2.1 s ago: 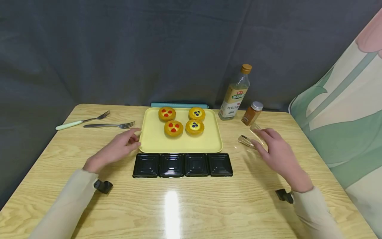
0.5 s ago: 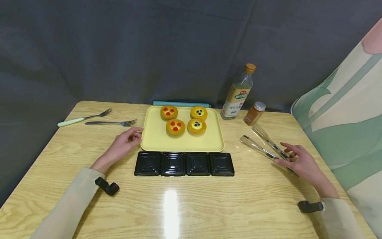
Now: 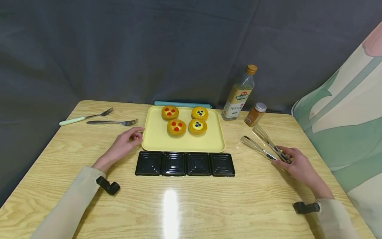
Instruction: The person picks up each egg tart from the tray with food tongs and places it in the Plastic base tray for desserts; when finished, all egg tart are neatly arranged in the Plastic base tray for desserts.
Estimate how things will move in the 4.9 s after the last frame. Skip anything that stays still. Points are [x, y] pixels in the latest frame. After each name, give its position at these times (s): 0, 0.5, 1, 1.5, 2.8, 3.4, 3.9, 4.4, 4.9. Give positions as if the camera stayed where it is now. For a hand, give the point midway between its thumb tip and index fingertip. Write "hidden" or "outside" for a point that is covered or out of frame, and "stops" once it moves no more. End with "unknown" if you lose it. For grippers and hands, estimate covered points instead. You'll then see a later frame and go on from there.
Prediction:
metal food tongs: [269, 147] [267, 148] [260, 148] [242, 143] [217, 132] [218, 132] [224, 136] [230, 144] [237, 155]
egg tart with blueberries: [198, 127] [198, 127] [198, 127] [198, 127] [198, 127] [198, 126] [202, 127] [207, 135] [213, 144]
right hand: [279, 154] [279, 155] [271, 154] [254, 149] [230, 137] [232, 137] [237, 140] [244, 150] [252, 161]

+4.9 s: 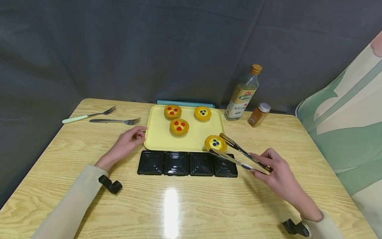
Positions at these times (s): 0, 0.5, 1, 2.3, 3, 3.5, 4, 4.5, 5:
metal food tongs: [241, 156] [249, 168] [252, 174] [253, 165] [229, 144] [212, 137] [204, 133] [201, 132] [199, 132]
egg tart with blueberries: [215, 144] [223, 154] [226, 160] stops
right hand: [256, 162] [265, 176] [267, 183] [266, 171] [241, 150] [225, 141] [215, 137] [211, 136] [210, 136]

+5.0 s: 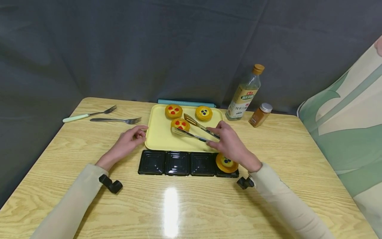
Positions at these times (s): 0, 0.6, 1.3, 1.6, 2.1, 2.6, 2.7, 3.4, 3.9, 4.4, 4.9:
metal food tongs: [201, 131] [202, 133] [211, 137] [216, 144] [227, 156] [229, 168] [229, 169] [229, 170] [229, 169] [236, 150] [233, 133]
egg tart with red berries: [180, 126] [181, 128] [189, 130] [192, 134] [201, 146] [203, 156] [203, 158] stops
right hand: [211, 136] [213, 137] [223, 143] [231, 150] [242, 164] [245, 174] [245, 175] [243, 177] [245, 175] [251, 158] [247, 140]

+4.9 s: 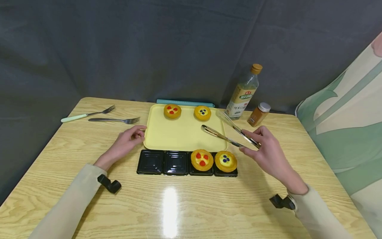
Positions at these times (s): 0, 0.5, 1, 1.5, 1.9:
metal food tongs: [232, 133] [226, 123] [221, 120] stops
right hand: [246, 140] [239, 129] [234, 125] [231, 124] [231, 124]

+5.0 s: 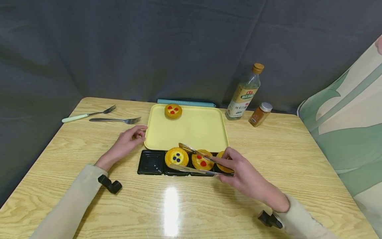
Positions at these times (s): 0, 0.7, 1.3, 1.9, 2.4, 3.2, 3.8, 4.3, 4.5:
metal food tongs: [204, 164] [206, 164] [209, 145] [199, 127] [197, 118] [191, 116] stops
right hand: [218, 166] [220, 166] [224, 150] [213, 133] [209, 122] [202, 120] [202, 120] [203, 121] [204, 122]

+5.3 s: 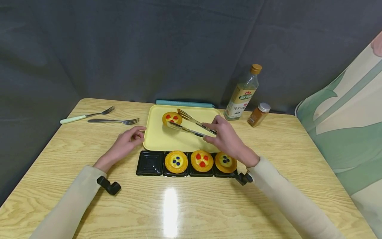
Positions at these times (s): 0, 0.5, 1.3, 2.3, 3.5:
metal food tongs: [193, 126] [191, 137] [180, 156] [179, 162] [231, 143]
egg tart with red berries: [172, 119] [166, 130] [151, 151] [150, 159] [150, 160]
right hand: [207, 131] [205, 142] [196, 159] [193, 164] [246, 149]

